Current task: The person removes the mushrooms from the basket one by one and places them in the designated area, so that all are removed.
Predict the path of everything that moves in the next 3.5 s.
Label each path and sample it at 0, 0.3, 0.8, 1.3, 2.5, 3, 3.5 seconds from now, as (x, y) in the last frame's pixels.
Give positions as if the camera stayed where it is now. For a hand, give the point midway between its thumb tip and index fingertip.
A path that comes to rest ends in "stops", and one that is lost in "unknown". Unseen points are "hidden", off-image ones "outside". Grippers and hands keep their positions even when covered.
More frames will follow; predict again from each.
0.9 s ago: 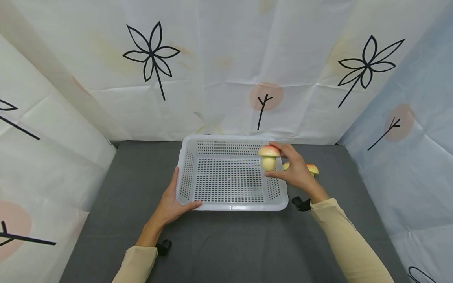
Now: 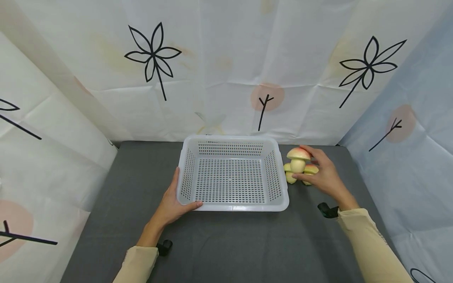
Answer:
yellow toy mushroom with reddish cap: (298, 159) (310, 158) (327, 160) (334, 169) (328, 175) stops
right hand: (298, 162) (309, 161) (326, 162) (334, 169) (327, 176) stops

